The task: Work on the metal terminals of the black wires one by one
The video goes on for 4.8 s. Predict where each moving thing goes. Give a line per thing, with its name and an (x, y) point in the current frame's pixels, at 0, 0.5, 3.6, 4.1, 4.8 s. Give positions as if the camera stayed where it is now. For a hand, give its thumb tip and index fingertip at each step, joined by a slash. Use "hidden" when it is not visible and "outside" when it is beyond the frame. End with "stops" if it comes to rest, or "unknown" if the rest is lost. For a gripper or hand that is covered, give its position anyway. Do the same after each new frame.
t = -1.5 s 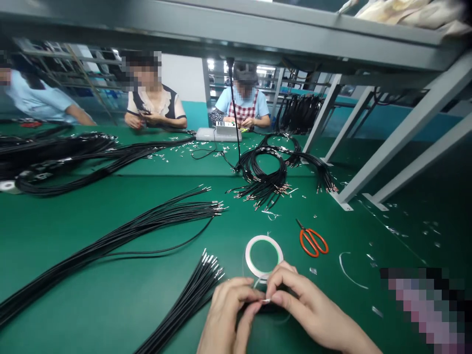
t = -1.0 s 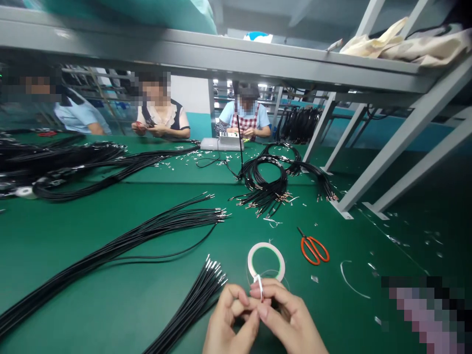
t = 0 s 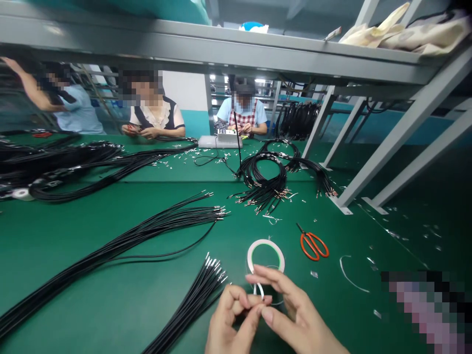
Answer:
bundle of black wires with metal terminals: (194, 301) (194, 301) hidden hidden (208, 301)
thin strip of white-backed foil tape: (261, 292) (258, 296) (281, 269) (285, 275) (285, 275)
right hand: (265, 308)/(255, 270) (259, 310)/(249, 293) (272, 270)/(275, 258) (285, 290)/(281, 277) (225, 294)/(223, 293)

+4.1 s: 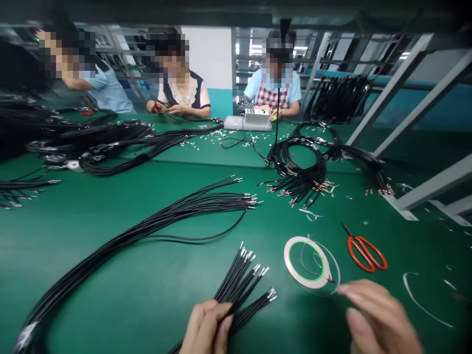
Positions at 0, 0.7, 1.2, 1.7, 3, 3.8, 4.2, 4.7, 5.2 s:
orange-handled scissors: (364, 250) (364, 250) (364, 250) (364, 250) (353, 264) (302, 317) (307, 320) (323, 289) (353, 282)
bundle of black wires with metal terminals: hidden (239, 334) (245, 321) (242, 322) (237, 314) (239, 313) (238, 313) (238, 316) (242, 305)
right hand: (347, 305)/(349, 292) (282, 305)/(273, 298) (300, 297)/(288, 277) (291, 292)/(284, 307) (344, 270)/(340, 237) (300, 305)/(289, 289) (302, 302)/(297, 296) (293, 263)/(294, 249) (322, 253)/(332, 240)

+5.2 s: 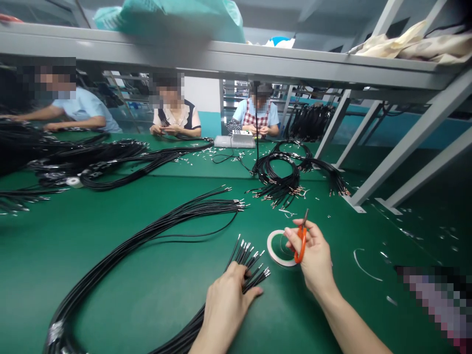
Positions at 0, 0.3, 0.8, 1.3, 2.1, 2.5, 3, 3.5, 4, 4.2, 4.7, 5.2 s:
orange-handled scissors: (302, 240) (286, 252) (279, 264) (298, 249) (282, 260) (325, 231) (334, 233) stops
bundle of black wires with metal terminals: (235, 280) (232, 277) (234, 279) (233, 278) (234, 281) (235, 276) (232, 274) (234, 276) (240, 267) (241, 269) (233, 268) (233, 268)
thin strip of white-backed foil tape: (305, 255) (305, 255) (305, 255) (305, 255) (305, 255) (305, 255) (308, 258) (303, 253) (313, 248) (313, 252) (303, 282) (281, 267)
left hand: (256, 286)/(250, 283) (249, 265)/(247, 271) (253, 267)/(248, 275) (239, 271)/(229, 263) (244, 266)/(239, 273) (236, 259)/(231, 260) (248, 275)/(244, 275) (226, 257)/(229, 269) (247, 264)/(245, 255) (252, 271)/(254, 264) (280, 279)/(281, 273) (281, 278)/(275, 284)
right hand: (287, 229)/(295, 222) (272, 242)/(276, 235) (263, 255)/(267, 244) (288, 234)/(293, 229) (267, 249)/(273, 239) (327, 229)/(323, 220) (300, 235)/(293, 231) (291, 239)/(286, 238) (309, 247)/(302, 250) (306, 250)/(303, 254) (283, 275)/(277, 274) (275, 276)/(266, 254)

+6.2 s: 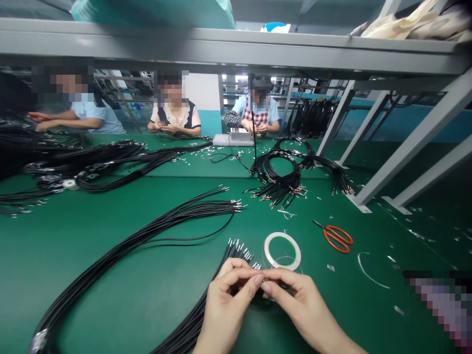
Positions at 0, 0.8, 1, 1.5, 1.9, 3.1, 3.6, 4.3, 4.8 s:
bundle of black wires with metal terminals: (221, 276) (224, 281) (226, 284) (223, 283) (201, 270) (214, 262) stops
thin strip of white-backed foil tape: (264, 278) (275, 264) (273, 261) (276, 253) (272, 247) hidden hidden (271, 262) (278, 275)
single black wire with metal terminal: hidden hidden hidden (262, 306) (233, 265) hidden hidden (249, 273) (255, 279)
left hand: (261, 277)/(264, 278) (229, 267)/(228, 269) (235, 275)/(235, 281) (249, 307)/(255, 308) (234, 271)/(234, 280) unknown
right hand: (265, 284)/(254, 275) (275, 257)/(275, 269) (273, 259)/(274, 268) (274, 258)/(275, 261) (267, 248)/(269, 253) unknown

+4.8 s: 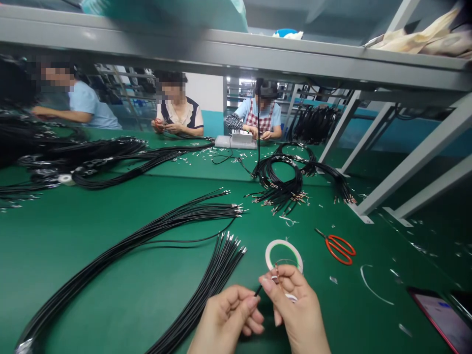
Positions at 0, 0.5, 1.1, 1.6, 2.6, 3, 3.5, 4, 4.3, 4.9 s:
thin strip of white-backed foil tape: (281, 286) (279, 287) (268, 301) (265, 300) (268, 292) (268, 292) (264, 295) (263, 294) (260, 295) (254, 285)
single black wire with metal terminal: (258, 291) (257, 288) (257, 292) (259, 295) (262, 295) (262, 294) (257, 293) (254, 291) (252, 291) (249, 287)
left hand: (259, 295)/(258, 307) (257, 299)/(260, 298) (257, 300)/(257, 291) (254, 303)/(262, 302) (253, 305)/(266, 297) (256, 305)/(268, 293) (259, 296)/(263, 287) (262, 285)/(260, 286) (259, 283)/(257, 287) (255, 280)/(251, 287)
right hand: (264, 279)/(270, 276) (269, 278)/(272, 274) (266, 297)/(263, 309) (266, 292)/(266, 309) (267, 293)/(270, 312) (267, 292)/(270, 309) (266, 292)/(265, 305) (263, 292)/(260, 304) (260, 291)/(257, 301) (248, 291)/(252, 293)

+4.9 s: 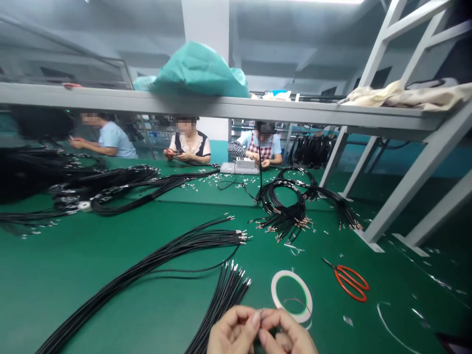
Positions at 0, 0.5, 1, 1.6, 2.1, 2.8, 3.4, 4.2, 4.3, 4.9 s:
left hand: (262, 314)/(260, 324) (261, 314)/(259, 323) (266, 321)/(260, 321) (267, 323)/(266, 332) (267, 323)/(266, 335) (261, 311)/(262, 321) (264, 320)/(262, 320) (269, 326)/(268, 337) (269, 328)/(269, 338) (265, 329)/(263, 351)
right hand: (256, 328)/(260, 333) (262, 323)/(263, 339) (265, 326)/(263, 337) (268, 326)/(267, 341) (269, 327)/(268, 342) (265, 329)/(265, 346) (268, 328)/(265, 341) (270, 326)/(268, 341) (270, 326)/(268, 342) (267, 326)/(263, 338)

